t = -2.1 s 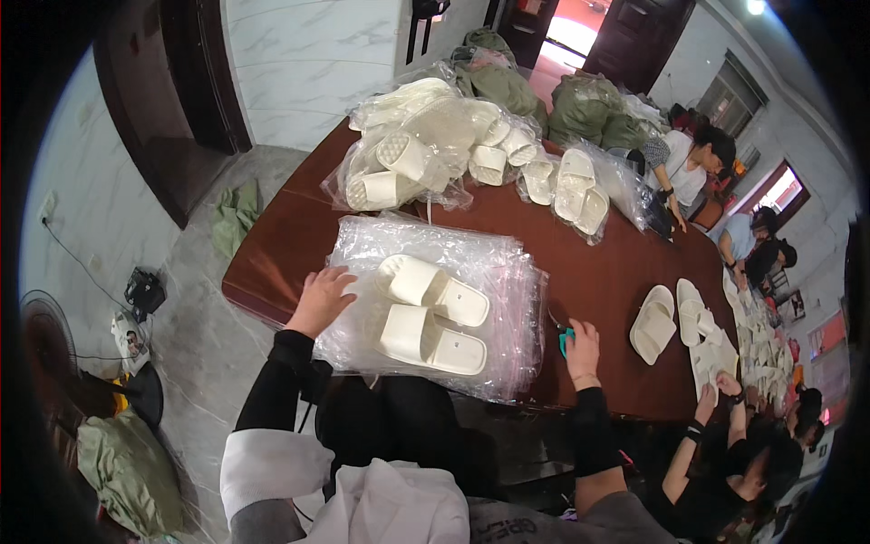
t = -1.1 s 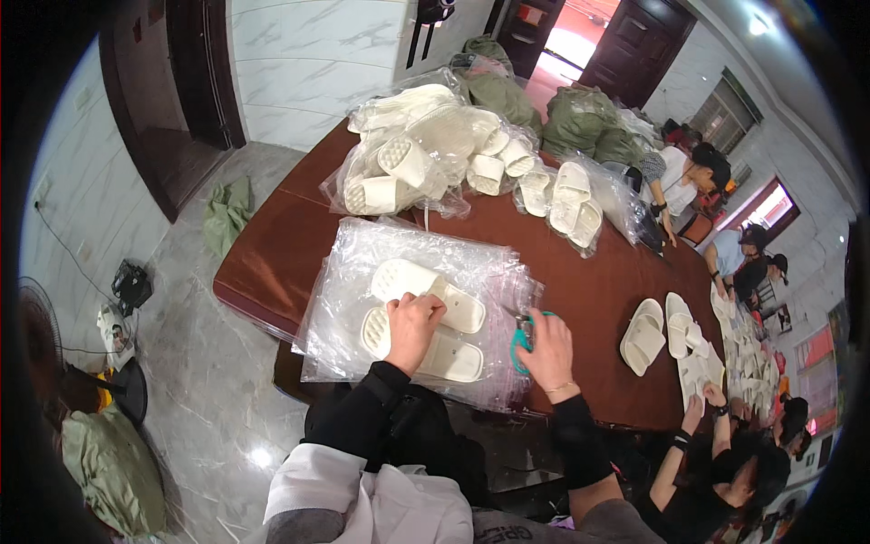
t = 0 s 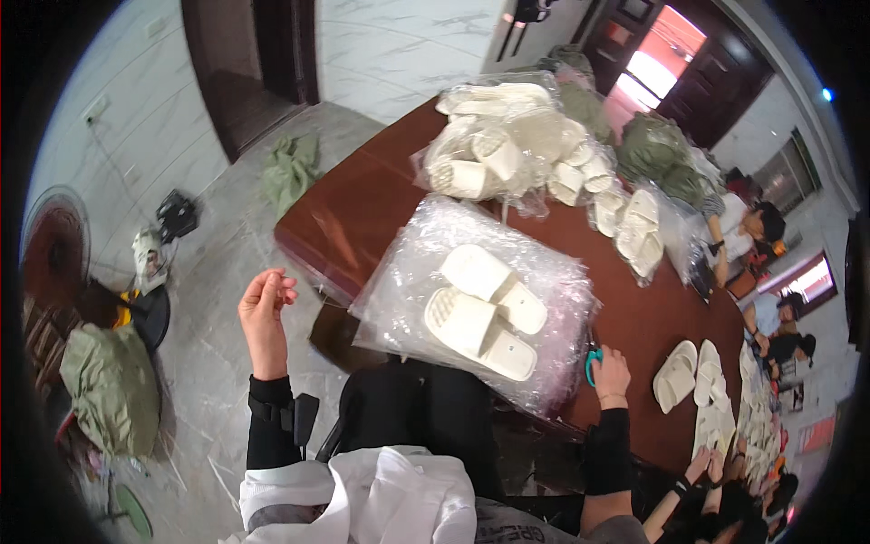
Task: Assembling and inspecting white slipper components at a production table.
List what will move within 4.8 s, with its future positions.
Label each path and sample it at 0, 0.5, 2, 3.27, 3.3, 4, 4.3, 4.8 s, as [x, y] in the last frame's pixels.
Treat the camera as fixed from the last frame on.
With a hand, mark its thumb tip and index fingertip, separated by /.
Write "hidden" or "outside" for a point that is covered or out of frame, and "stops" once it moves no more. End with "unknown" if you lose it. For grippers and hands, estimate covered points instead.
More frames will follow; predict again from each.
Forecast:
pair of white textured slippers: [485, 311] [485, 311] [496, 310] [674, 308] [679, 309] [670, 315] stops
pair of white textured slippers: [480, 163] [480, 163] [480, 163] [480, 163] [480, 163] [488, 167] [525, 172] [481, 293]
clear plastic bag: [480, 169] [480, 169] [480, 169] [480, 169] [480, 169] [490, 168] [528, 173] [487, 295]
left hand: [272, 276]/[281, 270] [305, 316]/[310, 316] [433, 291]/[449, 271] [420, 288]/[430, 268] [420, 289]/[430, 268] [439, 295]/[445, 272] stops
right hand: [594, 362]/[604, 347] [581, 361]/[585, 349] [504, 331]/[506, 329] [662, 309]/[665, 311] [670, 308]/[674, 312] [513, 171]/[520, 172] [578, 137]/[586, 141] [538, 225]/[541, 221]

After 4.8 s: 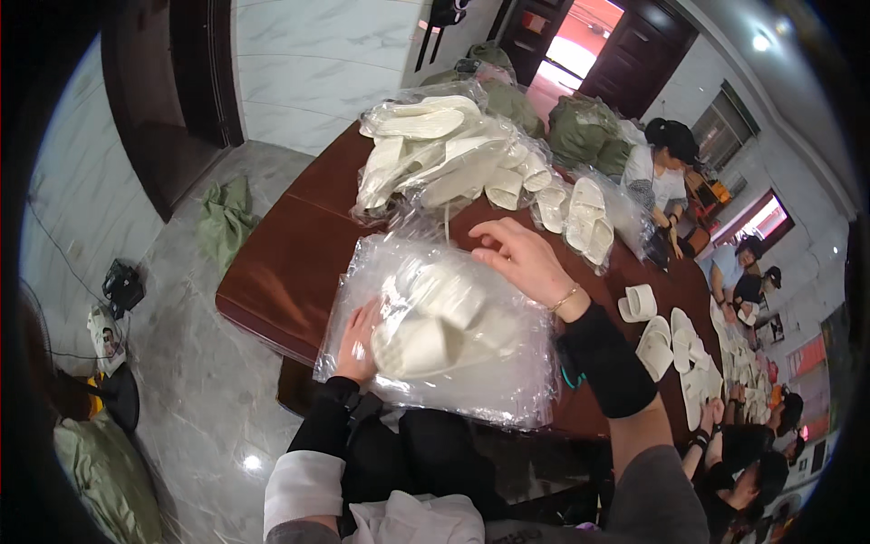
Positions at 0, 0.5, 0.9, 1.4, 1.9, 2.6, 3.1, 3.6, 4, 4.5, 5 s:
pair of white textured slippers: [435, 324] [434, 331] [431, 333] [428, 333] [423, 335] [443, 340] [434, 344] [452, 339] [460, 329] [423, 336] [595, 336]
clear plastic bag: [442, 324] [452, 330] [452, 331] [449, 331] [443, 332] [456, 335] [450, 340] [446, 340] [449, 330] [439, 334] [449, 329]
left hand: [389, 336]/[387, 307] [382, 333]/[385, 306] [380, 336]/[382, 309] [375, 333]/[377, 310] [379, 332]/[383, 308] [384, 335]/[385, 304] [390, 333]/[388, 303] [383, 329]/[383, 302] [340, 295]/[341, 275] [372, 327]/[374, 296] [380, 330]/[378, 296]
right hand: [484, 248]/[486, 241] [536, 319]/[541, 322] [567, 315]/[558, 321] [493, 335]/[484, 318] [473, 344]/[466, 309] [489, 348]/[479, 330] [482, 360]/[472, 324] [493, 353]/[483, 327] [501, 342]/[497, 318] [463, 338]/[461, 320] [621, 340]/[628, 322]

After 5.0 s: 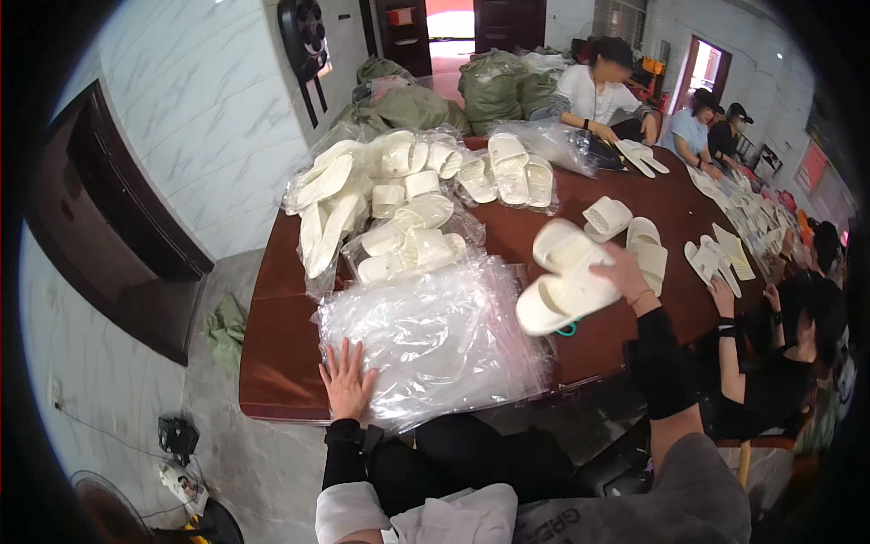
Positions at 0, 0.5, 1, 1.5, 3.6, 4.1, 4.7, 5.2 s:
pair of white textured slippers: [568, 279] [429, 357] [589, 236] [637, 204] stops
pair of white textured slippers: [411, 239] [411, 239] [411, 239] [403, 242] [413, 345] [409, 355] [401, 353] [424, 343]
clear plastic bag: [415, 241] [415, 241] [415, 241] [407, 243] [427, 338] [424, 350] [421, 338] [419, 347]
left hand: [374, 371]/[358, 345] [372, 374]/[355, 348] [371, 375]/[355, 350] [374, 375]/[355, 351] [385, 366]/[366, 340] [381, 379]/[360, 349] [376, 376]/[359, 349] [326, 348]/[324, 331]
right hand: [591, 270]/[592, 248] [456, 346]/[451, 316] [622, 235]/[623, 225] [437, 246]/[423, 227] [504, 257]/[493, 269] [466, 344]/[465, 325] [456, 341]/[445, 324] [468, 342]/[464, 321]

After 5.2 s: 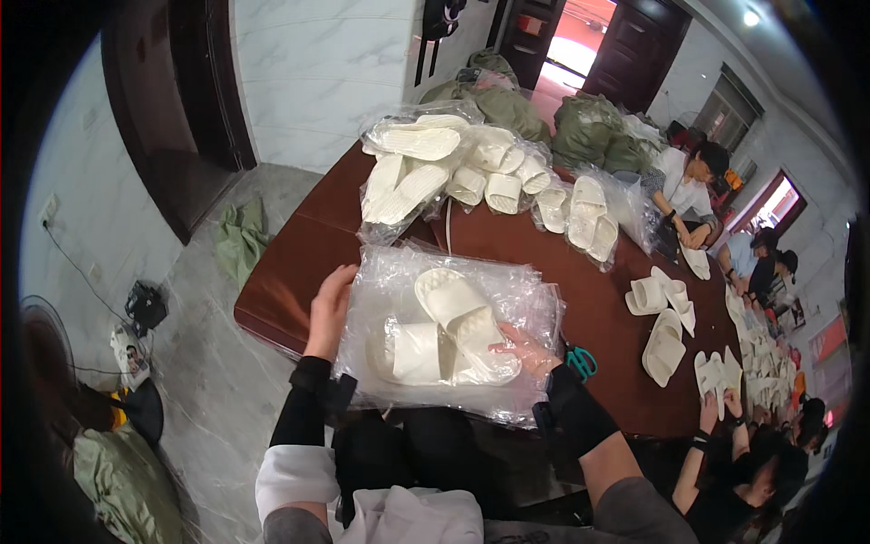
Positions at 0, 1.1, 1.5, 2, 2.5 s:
pair of white textured slippers: [449, 332] [484, 355] [600, 306] [684, 316] [684, 316]
left hand: [352, 293]/[358, 276] [396, 322]/[385, 287] [383, 323]/[373, 290] unknown
right hand: [490, 349]/[490, 328] [519, 363]/[523, 337] [643, 326]/[646, 312] [580, 280]/[577, 277] [589, 251]/[586, 253]

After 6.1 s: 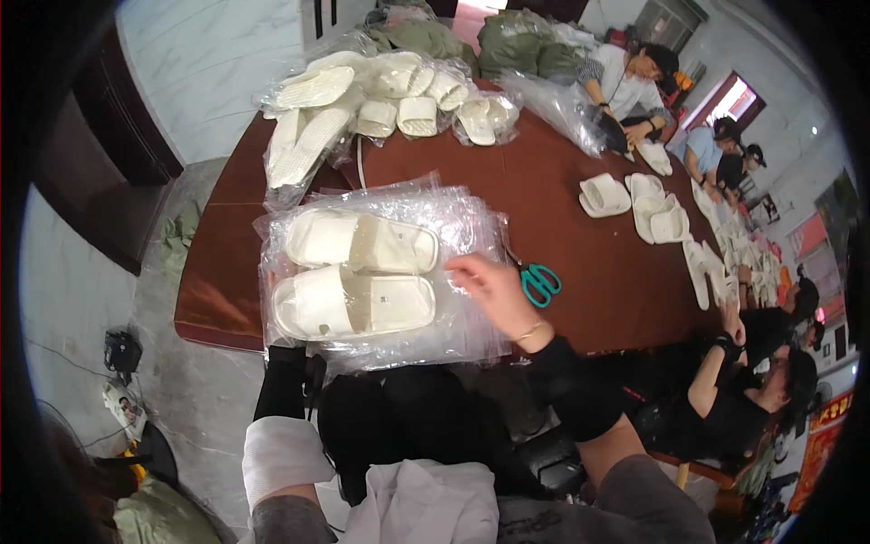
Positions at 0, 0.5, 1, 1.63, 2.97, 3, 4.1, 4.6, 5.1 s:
pair of large white slippers: [353, 275] [353, 275] [364, 268] [364, 269] [410, 275] [415, 272] [402, 275] [507, 246] [439, 186]
clear plastic bag: [381, 283] [364, 277] [388, 270] [386, 271] [384, 275] [384, 274] [387, 278] stops
right hand: [455, 281]/[453, 268] [489, 266]/[474, 270] [442, 262]/[451, 250] [421, 268]/[423, 259] [459, 247]/[483, 238] [464, 245]/[487, 238] [465, 261]/[467, 256] [572, 238]/[574, 225] [539, 222]/[533, 204]

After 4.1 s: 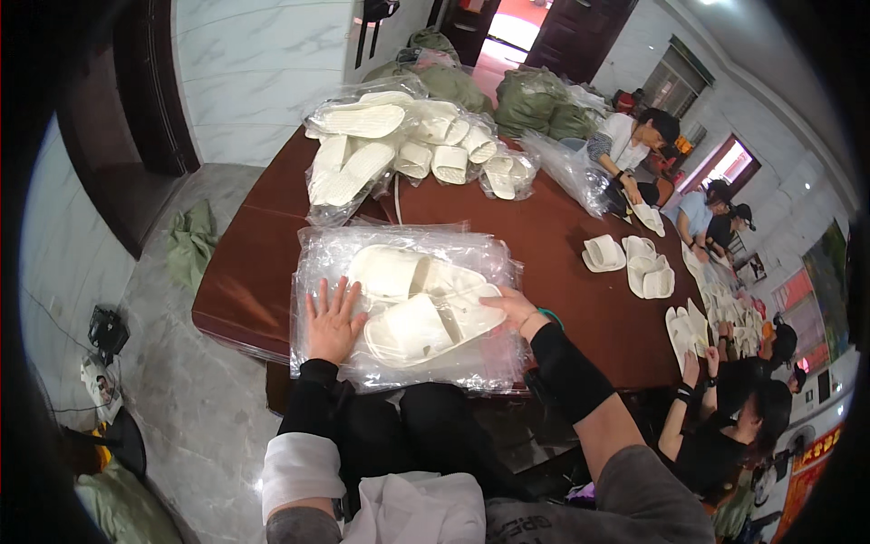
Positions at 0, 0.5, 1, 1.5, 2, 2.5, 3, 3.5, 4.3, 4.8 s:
teal-handled scissors: [549, 317] [549, 317] [549, 317] [549, 317] [549, 317] [536, 318] [533, 329] [543, 328] [477, 299] [495, 305]
pair of large white slippers: [426, 305] [519, 288] [481, 231] [422, 312] [429, 315] stops
left hand: [364, 316]/[355, 285] [362, 313]/[353, 283] [355, 318]/[347, 289] [336, 315]/[334, 287] [368, 326]/[369, 325] [394, 303]/[398, 298] [427, 293]/[436, 290] [428, 284]/[427, 284] [441, 283]/[440, 280] [439, 280]/[438, 278]
right hand: [480, 299]/[479, 296] [571, 286]/[572, 275] [550, 269]/[546, 254] [473, 318]/[473, 310] [498, 305]/[501, 300] [529, 337]/[536, 320] [532, 340]/[537, 319] [543, 337]/[547, 320] [474, 322]/[471, 288] [487, 320]/[492, 294]

